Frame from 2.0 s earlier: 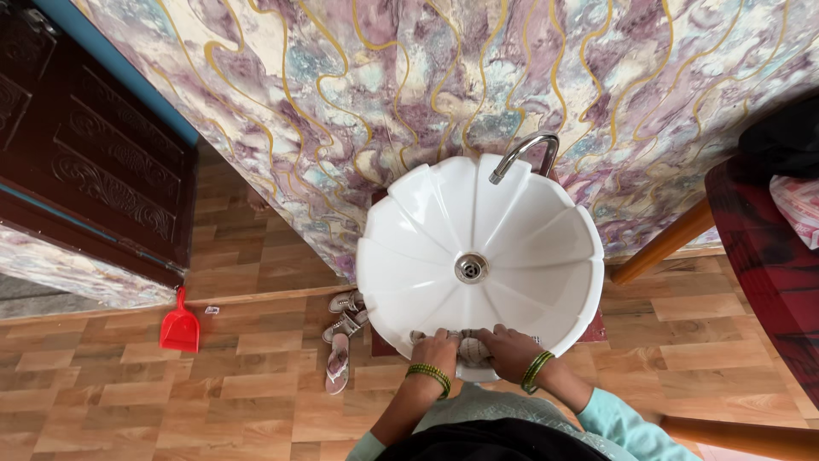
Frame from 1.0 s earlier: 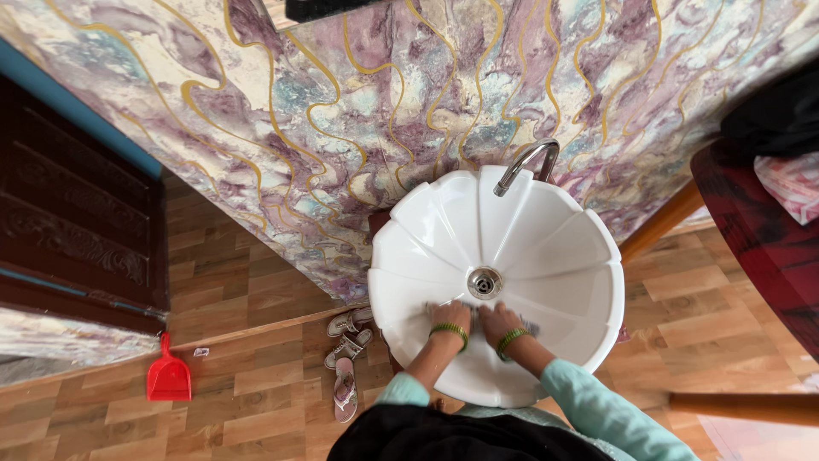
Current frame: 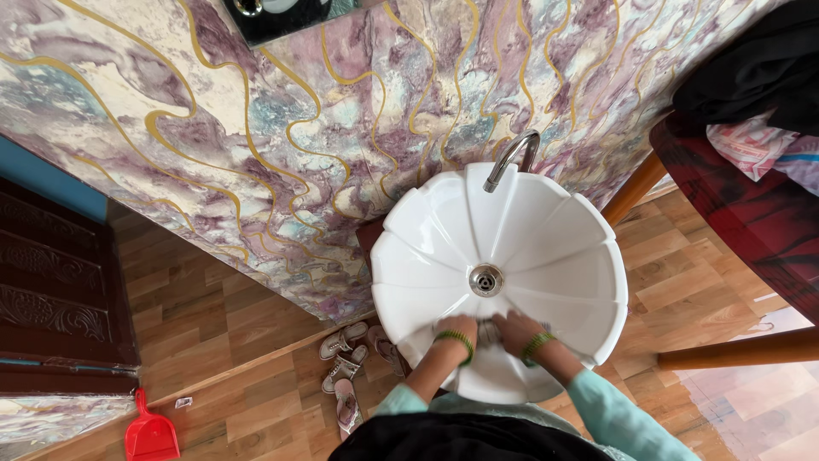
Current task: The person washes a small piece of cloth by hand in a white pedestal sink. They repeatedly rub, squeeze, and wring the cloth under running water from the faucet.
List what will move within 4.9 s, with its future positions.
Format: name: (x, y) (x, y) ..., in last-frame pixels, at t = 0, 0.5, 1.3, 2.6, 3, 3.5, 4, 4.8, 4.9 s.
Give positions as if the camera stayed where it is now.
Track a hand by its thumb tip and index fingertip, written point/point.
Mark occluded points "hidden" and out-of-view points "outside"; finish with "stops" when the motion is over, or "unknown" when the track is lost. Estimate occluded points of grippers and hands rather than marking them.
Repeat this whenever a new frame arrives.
grey checked cloth: (486, 332) (489, 323) (485, 313) (492, 321) (512, 363) (497, 337) (492, 331) (491, 307) (498, 310)
left hand: (468, 340)/(466, 334) (474, 324)/(471, 321) (473, 317)/(470, 315) (480, 330)/(476, 326) (498, 379)/(485, 367) (484, 351)/(480, 344) (482, 345)/(476, 342) (499, 322)/(487, 318) (508, 331)/(495, 325)
right hand: (503, 338)/(497, 323) (502, 329)/(497, 315) (497, 318)/(490, 305) (507, 325)/(495, 311) (534, 366)/(521, 352) (514, 341)/(502, 327) (508, 332)/(494, 321) (496, 308)/(489, 299) (506, 311)/(496, 302)

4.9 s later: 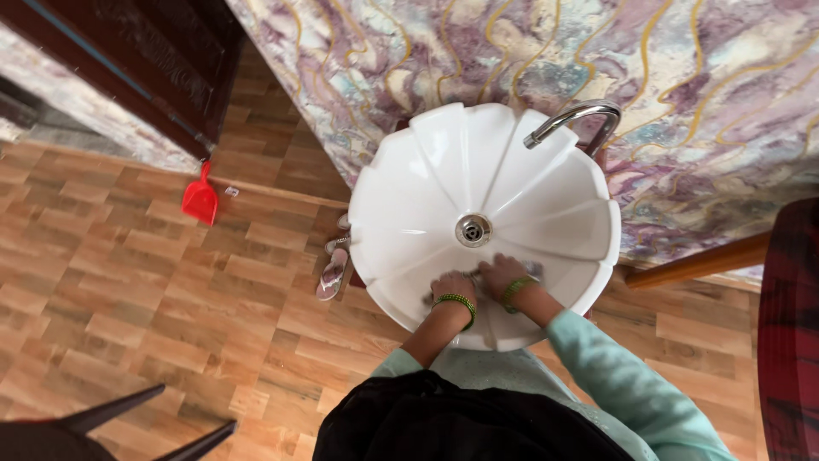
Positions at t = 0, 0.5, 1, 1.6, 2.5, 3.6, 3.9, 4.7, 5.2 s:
grey checked cloth: (479, 280) (477, 276) (489, 301) (508, 280) (509, 268) (513, 265) (495, 256) (501, 254) (492, 264)
left hand: (473, 302)/(467, 290) (469, 293)/(465, 284) (480, 315)/(474, 304) (493, 300)/(485, 293) (518, 298)/(496, 284) (512, 279)/(505, 276) (501, 277)/(489, 274) (504, 267)/(494, 272) (502, 275)/(490, 277)
right hand: (485, 285)/(483, 273) (484, 275)/(481, 264) (504, 302)/(495, 284) (525, 284)/(516, 269) (524, 267)/(500, 261) (524, 264)/(510, 256) (511, 254)/(490, 252) (510, 240)/(490, 245) (497, 252)/(482, 250)

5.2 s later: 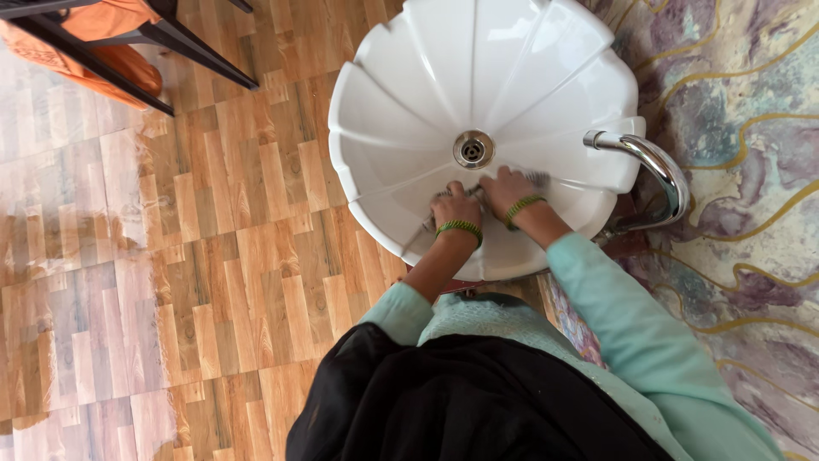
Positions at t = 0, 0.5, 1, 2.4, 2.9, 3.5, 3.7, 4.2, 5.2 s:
grey checked cloth: (479, 200) (508, 249) (490, 212) (482, 236) (476, 228) (484, 214) (480, 235) (466, 215) (476, 224)
left hand: (471, 213)/(466, 205) (489, 267)/(481, 258) (478, 231)/(469, 220) (468, 246)/(463, 239) (459, 243)/(455, 234) (473, 227)/(468, 219) (461, 242)/(461, 238) (453, 235)/(448, 223) (468, 239)/(459, 227)
right hand: (493, 197)/(488, 184) (539, 258)/(514, 235) (507, 213)/(490, 200) (498, 236)/(492, 221) (488, 233)/(484, 215) (490, 219)/(490, 202) (496, 246)/(493, 225) (480, 219)/(474, 203) (491, 221)/(483, 210)

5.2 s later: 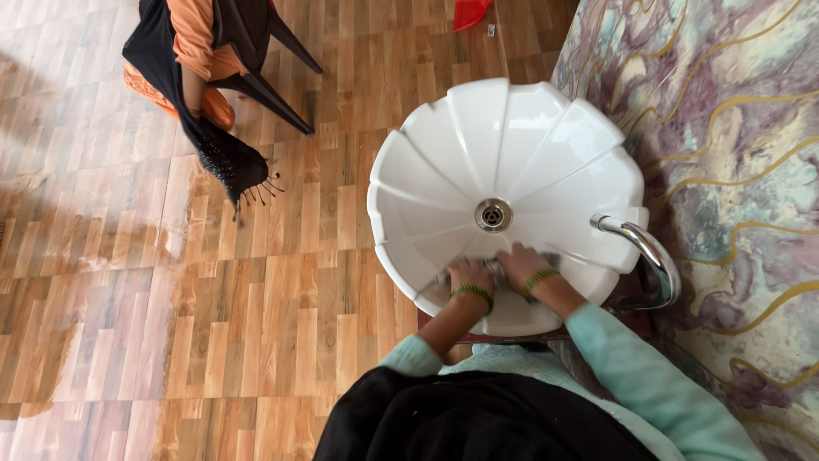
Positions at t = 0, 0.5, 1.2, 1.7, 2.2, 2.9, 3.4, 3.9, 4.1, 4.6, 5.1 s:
grey checked cloth: (495, 271) (509, 297) (501, 291) (501, 268) (493, 256) (501, 271) (523, 309) (505, 275) (523, 301) (505, 263) (510, 283)
left hand: (487, 284)/(479, 272) (489, 312)/(487, 305) (481, 310)/(479, 302) (485, 286)/(482, 279) (486, 274)/(478, 263) (493, 289)/(483, 280) (502, 326)/(499, 316) (494, 293)/(485, 285) (502, 321)/(500, 314) (496, 279)/(485, 270) (496, 298)/(490, 289)
right hand: (510, 270)/(502, 258) (531, 303)/(512, 280) (526, 297)/(511, 279) (521, 273)/(511, 255) (511, 262)/(503, 247) (515, 272)/(508, 257) (551, 320)/(536, 294) (519, 281)/(514, 263) (547, 310)/(534, 289) (516, 270)/(515, 253) (531, 288)/(522, 270)

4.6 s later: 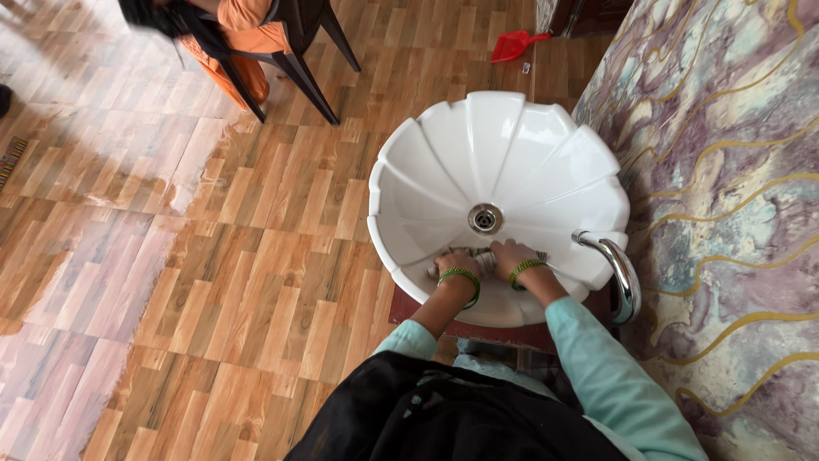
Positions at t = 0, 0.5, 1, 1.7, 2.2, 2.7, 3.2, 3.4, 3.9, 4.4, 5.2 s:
grey checked cloth: (485, 260) (485, 279) (491, 296) (493, 285) (479, 260) (492, 297) (490, 274) (513, 284) (495, 249) (500, 261) (492, 279)
left hand: (474, 273)/(465, 265) (469, 289)/(465, 281) (471, 310)/(467, 304) (474, 292)/(470, 287) (470, 274)/(463, 266) (469, 312)/(468, 305) (481, 292)/(473, 276) (500, 304)/(493, 293) (490, 268)/(481, 257) (495, 282)/(488, 269) (468, 292)/(469, 285)
right hand: (493, 266)/(496, 252) (503, 286)/(499, 270) (508, 310)/(501, 287) (504, 293)/(503, 274) (486, 264)/(490, 253) (509, 307)/(503, 287) (498, 275)/(498, 263) (528, 290)/(516, 273) (504, 243)/(503, 238) (508, 258)/(506, 247) (511, 294)/(499, 267)

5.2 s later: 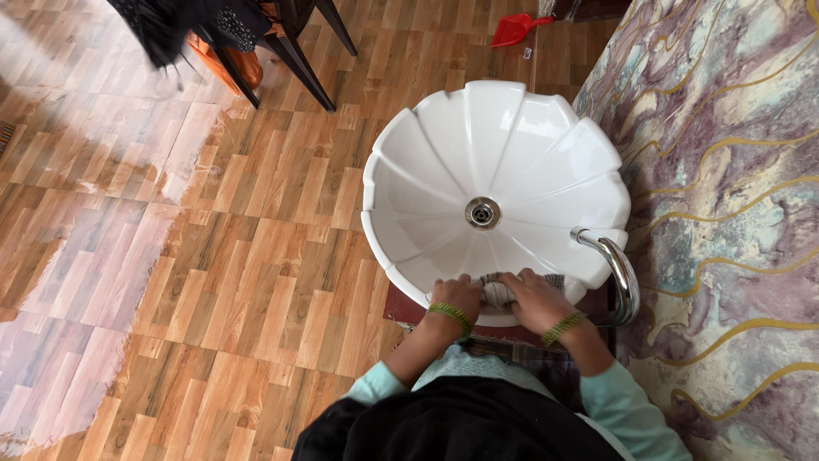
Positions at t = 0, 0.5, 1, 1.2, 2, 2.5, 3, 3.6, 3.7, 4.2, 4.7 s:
grey checked cloth: (496, 291) (485, 314) (459, 287) (459, 302) (481, 293) (461, 290) (465, 261) (475, 236) (478, 232) (461, 248) (461, 251)
left hand: (472, 304)/(472, 296) (458, 322)/(457, 315) (443, 296)/(437, 284) (435, 305)/(438, 299) (458, 299)/(466, 283) (440, 289)/(443, 280) (450, 270)/(450, 255) (461, 241)/(464, 221) (457, 238)/(464, 218) (447, 243)/(454, 238) (443, 245)/(448, 246)
right hand: (516, 306)/(504, 278) (506, 332)/(493, 300) (467, 303)/(467, 280) (469, 317)/(468, 289) (483, 310)/(488, 288) (465, 299)/(468, 279) (468, 277)/(478, 259) (475, 250)/(486, 234) (480, 246)/(491, 230) (461, 261)/(471, 244) (460, 264)/(474, 245)

